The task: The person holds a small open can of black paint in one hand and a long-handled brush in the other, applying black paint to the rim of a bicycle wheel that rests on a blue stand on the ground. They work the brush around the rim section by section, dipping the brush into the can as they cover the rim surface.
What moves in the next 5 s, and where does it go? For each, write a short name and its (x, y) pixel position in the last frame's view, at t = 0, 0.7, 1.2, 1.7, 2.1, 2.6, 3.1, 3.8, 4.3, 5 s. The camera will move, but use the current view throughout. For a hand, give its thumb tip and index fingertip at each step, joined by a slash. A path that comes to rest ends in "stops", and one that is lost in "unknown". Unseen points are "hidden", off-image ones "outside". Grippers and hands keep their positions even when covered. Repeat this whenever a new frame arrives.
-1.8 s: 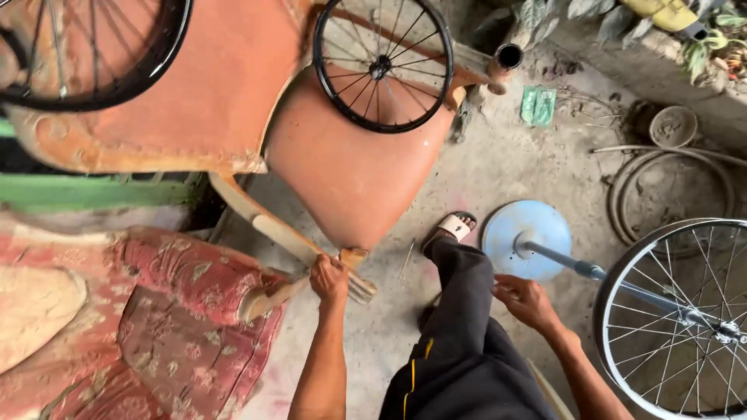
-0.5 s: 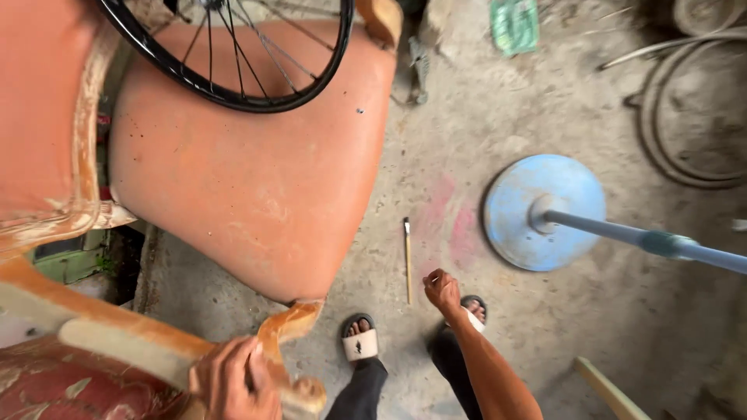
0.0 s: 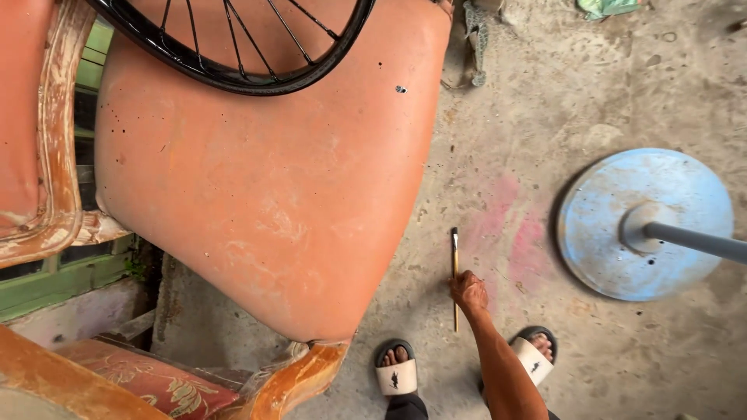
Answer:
long wooden-handled paintbrush: (455, 279) (480, 369) hidden hidden hidden hidden hidden hidden hidden hidden
left hand: (259, 406)/(255, 399) (241, 415)/(229, 409) outside unknown
right hand: (443, 271)/(456, 272) (480, 342)/(482, 312) unknown

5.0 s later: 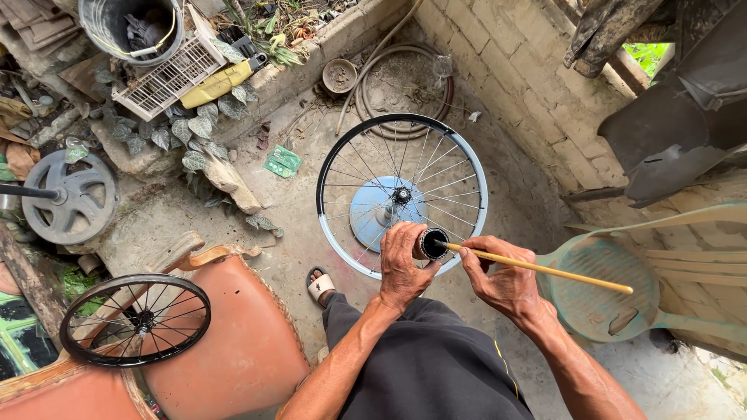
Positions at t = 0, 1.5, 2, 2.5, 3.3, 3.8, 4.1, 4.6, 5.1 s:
long wooden-handled paintbrush: (533, 267) (470, 181) (464, 173) (488, 193) (502, 210) (511, 236) (519, 236) (526, 246) (478, 294)
small open can of black paint: (431, 245) (351, 242) (350, 244) (355, 246) (362, 246) (376, 250) (387, 260) (380, 264) (328, 236)
left hand: (437, 260)/(425, 227) (363, 255)/(350, 226) (363, 258)/(351, 228) (367, 260)/(355, 230) (375, 259)/(361, 230) (390, 262)/(373, 234) (400, 272)/(382, 244) (396, 272)/(376, 246) (342, 252)/(329, 219)
right hand: (463, 250)/(466, 243) (455, 151)/(459, 149) (448, 144)/(450, 142) (474, 160)/(476, 158) (485, 177)/(488, 174) (484, 200)/(485, 193) (487, 208)/(488, 203) (490, 209)/(492, 202) (468, 251)/(473, 244)

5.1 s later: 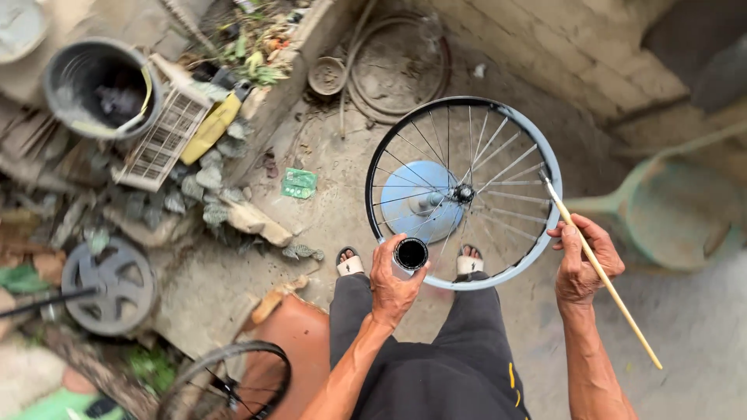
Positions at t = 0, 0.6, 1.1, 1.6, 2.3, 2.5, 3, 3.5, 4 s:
long wooden-handled paintbrush: (600, 271) (554, 293) (542, 294) (546, 265) (598, 319) (662, 339) (692, 326) (684, 210) (719, 195)
small open can of black paint: (409, 257) (404, 233) (408, 226) (429, 212) (428, 240) (441, 254) (466, 233) (515, 217) (534, 214)
left hand: (425, 266)/(402, 238) (417, 248)/(403, 215) (418, 244)/(411, 213) (438, 231)/(433, 199) (443, 254)/(428, 219) (458, 268)/(438, 233) (481, 247)/(462, 210) (528, 225)/(503, 195) (552, 220)/(520, 194)
right hand: (571, 228)/(572, 218) (546, 264)/(551, 255) (537, 265)/(541, 258) (532, 231)/(535, 224) (544, 262)/(549, 252) (566, 286)/(567, 274) (560, 266)/(563, 254) (565, 210)/(567, 203) (594, 204)/(596, 197)

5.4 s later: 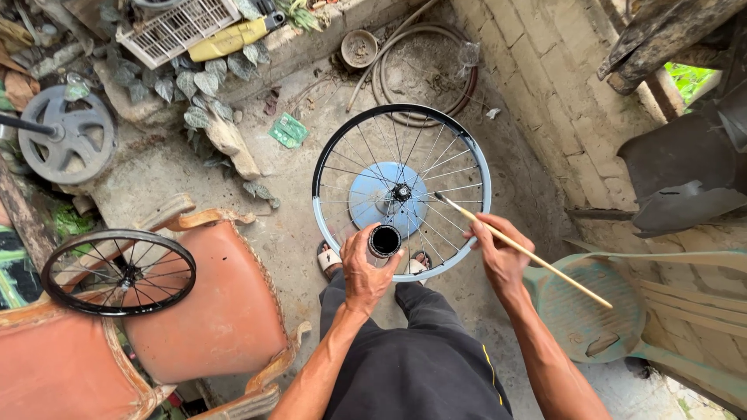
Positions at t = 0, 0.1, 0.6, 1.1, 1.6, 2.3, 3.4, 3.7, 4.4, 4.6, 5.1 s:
long wooden-handled paintbrush: (523, 250) (508, 237) (493, 218) (486, 209) (510, 204) (513, 200) (497, 206) (499, 204) (486, 211) (502, 203) (510, 180)
small open can of black paint: (383, 244) (380, 248) (377, 256) (384, 251) (390, 248) (390, 246) (391, 246) (391, 249) (397, 243) (397, 241) (400, 237)
left hand: (401, 251)/(377, 225) (396, 256)/(373, 229) (394, 263)/(371, 235) (400, 260)/(378, 231) (406, 257)/(385, 227) (407, 256)/(385, 226) (409, 255)/(386, 227) (408, 258)/(386, 230) (413, 253)/(392, 224) (414, 251)/(393, 221) (417, 247)/(395, 217)
right hand: (477, 224)/(477, 213) (466, 213)/(466, 203) (459, 196)/(460, 188) (456, 191)/(455, 185) (477, 181)/(475, 176) (486, 175)/(486, 169) (475, 178)/(476, 172) (475, 177)/(477, 171) (457, 189)/(455, 182) (480, 176)/(480, 171) (483, 154)/(487, 148)

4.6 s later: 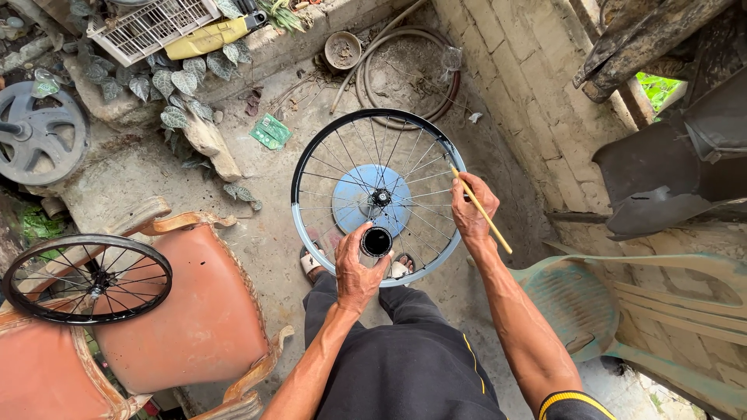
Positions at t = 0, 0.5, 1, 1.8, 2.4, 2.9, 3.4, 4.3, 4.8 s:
long wooden-handled paintbrush: (479, 205) (486, 183) (491, 179) (497, 190) (532, 226) (485, 255) (458, 235) (525, 227) (536, 270)
small open can of black paint: (375, 244) (378, 240) (374, 242) (374, 226) (377, 236) (385, 234) (390, 234) (403, 232) (414, 223)
left hand: (391, 254)/(370, 224) (394, 250)/(373, 220) (389, 252)/(367, 223) (391, 236)/(368, 207) (392, 249)/(371, 217) (398, 245)/(376, 216) (404, 244)/(378, 218) (418, 241)/(393, 216) (427, 232)/(404, 206)
right hand: (457, 179)/(457, 174) (460, 157)/(463, 151) (463, 155)/(467, 152) (472, 174)/(469, 164) (467, 204)/(468, 196) (419, 245)/(418, 238) (412, 238)/(409, 230) (468, 227)/(463, 224) (475, 257)/(465, 245)

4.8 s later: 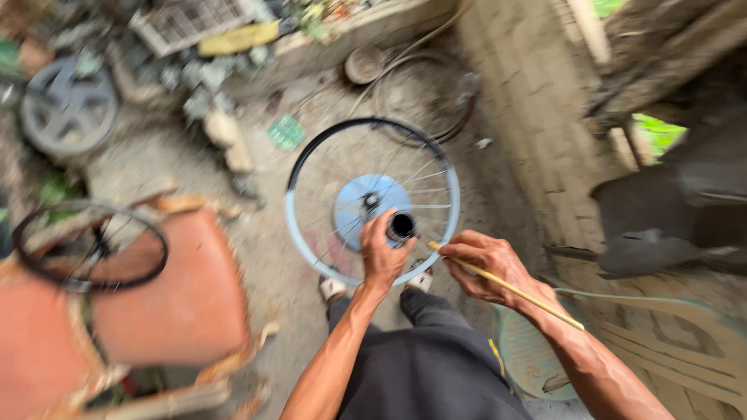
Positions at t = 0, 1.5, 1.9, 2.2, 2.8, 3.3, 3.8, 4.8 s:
long wooden-handled paintbrush: (504, 283) (618, 300) (516, 254) (481, 243) (470, 239) (464, 237) (469, 236) (444, 222)
small open can of black paint: (400, 229) (439, 248) (374, 256) (352, 266) (346, 267) (355, 272) stops
left hand: (411, 239)/(392, 211) (450, 261)/(437, 230) (390, 262)/(365, 240) (368, 269)/(342, 249) (362, 272)/(337, 251) (371, 279)/(346, 257) (373, 277)/(349, 255) (375, 276)/(351, 254)
right hand: (449, 264)/(440, 251) (577, 267)/(573, 256) (471, 234)/(469, 226) (442, 227)/(441, 221) (434, 223)/(433, 217) (428, 222)/(427, 217) (433, 220)/(432, 216) (410, 209)/(409, 206)

